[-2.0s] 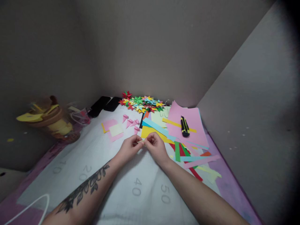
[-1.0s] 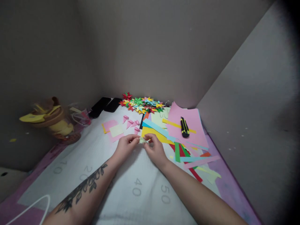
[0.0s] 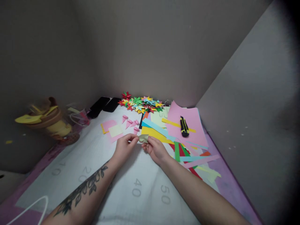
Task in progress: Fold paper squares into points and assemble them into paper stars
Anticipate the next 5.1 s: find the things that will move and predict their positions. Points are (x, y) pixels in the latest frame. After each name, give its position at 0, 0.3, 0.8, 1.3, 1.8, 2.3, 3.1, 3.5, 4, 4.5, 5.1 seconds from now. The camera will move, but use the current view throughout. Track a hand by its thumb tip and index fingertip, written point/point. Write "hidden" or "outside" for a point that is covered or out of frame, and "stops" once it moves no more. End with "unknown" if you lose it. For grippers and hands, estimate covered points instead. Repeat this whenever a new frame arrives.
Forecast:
pale yellow folded paper point: (143, 139) (142, 140) (143, 142) (143, 145) (142, 147) (143, 147) (143, 142) (143, 144) (142, 142) stops
left hand: (137, 138)/(139, 139) (139, 139)/(140, 140) (141, 142)/(142, 142) (141, 143)/(142, 144) (141, 144)/(142, 147) (141, 145)/(142, 147) (141, 142)/(142, 144) (140, 142)/(141, 144) (142, 144)/(141, 141) (142, 142)/(141, 145) (141, 145)/(142, 139)
right hand: (147, 136)/(144, 138) (145, 139)/(143, 138) (145, 140)/(144, 141) (145, 143)/(143, 145) (144, 145)/(144, 148) (144, 145)/(144, 145) (145, 143)/(145, 145) (146, 143)/(146, 145) (145, 141)/(148, 141) (145, 142)/(147, 142) (145, 142)/(146, 139)

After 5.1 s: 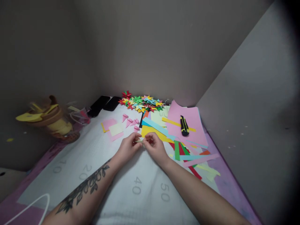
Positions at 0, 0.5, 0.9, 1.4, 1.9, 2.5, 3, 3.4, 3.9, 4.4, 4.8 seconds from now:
pale yellow folded paper point: (141, 141) (141, 144) (140, 145) (138, 148) (140, 144) (146, 127) stops
pale yellow paper square: (116, 129) (116, 129) (116, 129) (116, 129) (116, 129) (116, 129) (116, 128) (114, 124) (144, 139) (143, 141) (144, 144)
left hand: (142, 144)/(142, 138) (141, 143)/(140, 137) (141, 139)/(138, 136) (137, 137)/(136, 134) (136, 138)/(137, 136) (111, 123)/(112, 121) (113, 131)/(113, 124) (112, 128)/(112, 120) (142, 142)/(141, 136) (140, 140)/(138, 133) (141, 143)/(142, 137)
right hand: (145, 141)/(146, 138) (144, 142)/(146, 139) (143, 143)/(146, 139) (142, 147)/(143, 144) (144, 142)/(147, 139) (149, 128)/(146, 129) (143, 133)/(146, 129) (148, 133)/(146, 130) (150, 140)/(150, 140) (149, 146)/(147, 146) (150, 142)/(152, 143)

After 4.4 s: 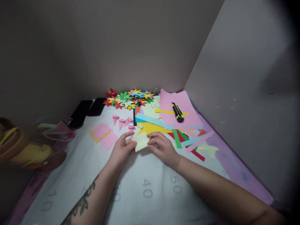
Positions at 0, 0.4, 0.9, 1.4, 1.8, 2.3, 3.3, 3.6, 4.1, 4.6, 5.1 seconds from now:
left hand: (138, 141)/(134, 134) (141, 144)/(139, 137) (144, 145)/(139, 148) (142, 144)/(136, 148) (142, 144)/(136, 148) (143, 144)/(137, 149) (143, 144)/(136, 147) (142, 144)/(134, 144) (146, 149)/(141, 142) (143, 146)/(140, 143) (139, 144)/(135, 140)
right hand: (149, 145)/(148, 146) (150, 140)/(152, 141) (151, 140)/(154, 142) (150, 141)/(153, 142) (150, 140)/(154, 142) (150, 140)/(155, 141) (150, 140)/(156, 140) (150, 140)/(156, 140) (150, 142)/(155, 143) (145, 146)/(151, 138) (155, 135)/(158, 131)

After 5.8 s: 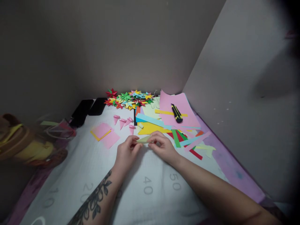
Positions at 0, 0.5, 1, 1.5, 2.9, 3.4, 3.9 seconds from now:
pale yellow paper square: (143, 140) (143, 148) (144, 146) (146, 146) stops
left hand: (141, 144)/(138, 139) (139, 144)/(138, 140) (138, 147)/(141, 142) (142, 152)/(147, 154) (142, 154)/(149, 152) stops
right hand: (150, 143)/(148, 143) (148, 150)/(144, 152) (149, 149)/(147, 153) (152, 147)/(150, 152) (149, 144)/(149, 145) (148, 144)/(149, 145) (153, 141)/(153, 139)

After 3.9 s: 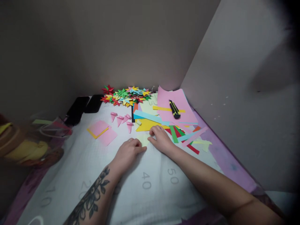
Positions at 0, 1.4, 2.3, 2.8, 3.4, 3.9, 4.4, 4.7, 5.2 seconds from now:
left hand: (142, 150)/(147, 150) (140, 147)/(147, 147) (141, 149)/(145, 149) (137, 146)/(139, 148) (138, 143)/(137, 146) (137, 142)/(137, 145) (136, 142)/(136, 140) stops
right hand: (150, 137)/(150, 136) (147, 139)/(147, 142) (153, 137)/(148, 138) (147, 148)/(141, 150) (150, 148)/(142, 150) (148, 149)/(142, 150) (146, 150)/(138, 149) (146, 149)/(136, 148) (150, 145)/(144, 149)

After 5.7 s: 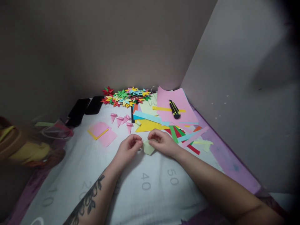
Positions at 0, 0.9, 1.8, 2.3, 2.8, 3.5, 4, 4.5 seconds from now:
pale yellow paper square: (148, 148) (141, 138) (143, 145) (142, 145) (142, 142) stops
left hand: (142, 141)/(141, 141) (141, 140)/(139, 141) (138, 150)/(146, 151) (137, 154)/(144, 154) (139, 152)/(146, 149) (140, 152)/(146, 151) unknown
right hand: (150, 141)/(148, 139) (144, 145)/(141, 146) (148, 144)/(146, 148) (146, 144)/(145, 146) (145, 140)/(146, 142) stops

